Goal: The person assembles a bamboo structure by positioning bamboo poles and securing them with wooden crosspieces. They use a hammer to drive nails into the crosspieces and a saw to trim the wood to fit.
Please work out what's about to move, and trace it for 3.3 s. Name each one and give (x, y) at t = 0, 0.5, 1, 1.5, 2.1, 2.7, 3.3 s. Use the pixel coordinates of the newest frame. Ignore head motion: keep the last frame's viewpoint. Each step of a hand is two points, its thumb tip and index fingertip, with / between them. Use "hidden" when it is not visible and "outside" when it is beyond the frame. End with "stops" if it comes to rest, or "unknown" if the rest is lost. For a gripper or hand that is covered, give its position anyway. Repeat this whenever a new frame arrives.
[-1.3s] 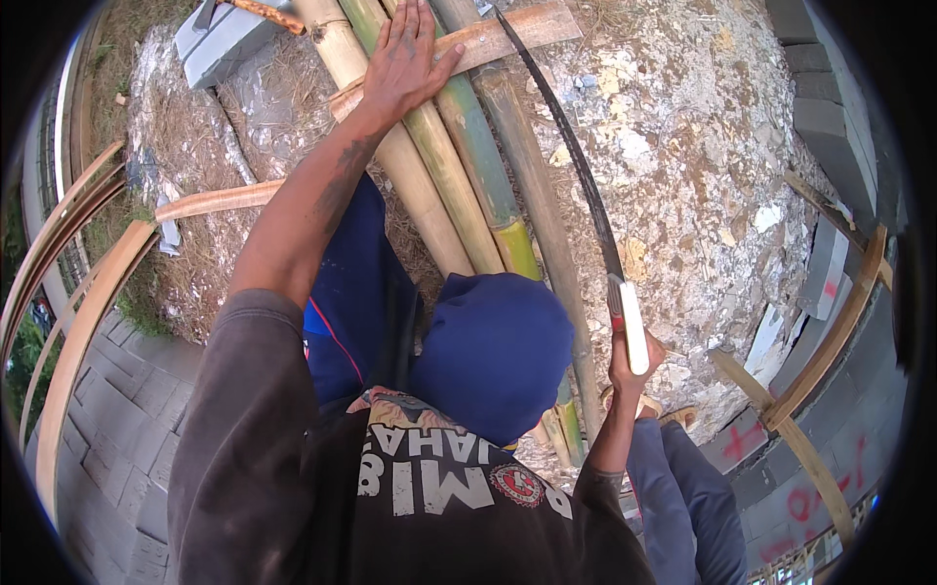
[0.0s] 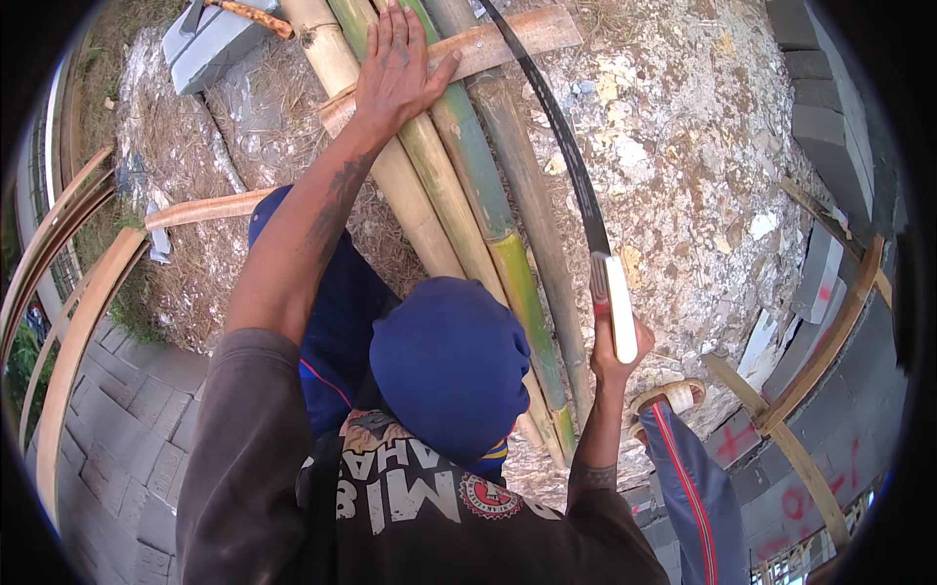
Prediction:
hand saw with white and red handle: (584, 195) (563, 151) (536, 94) (561, 175) (662, 202) (153, 352) (134, 132)
left hand: (451, 62)/(406, 21) (458, 52)/(413, 9) (449, 64)/(407, 22) (421, 48)/(394, 14) (415, 43)/(397, 15) (329, 432)/(349, 396) (217, 494)/(182, 436)
right hand: (599, 281)/(599, 283) (580, 248)/(583, 255) (563, 204)/(565, 210) (586, 271)/(583, 261) (652, 317)/(644, 326) outside/(334, 529) (157, 208)/(161, 174)

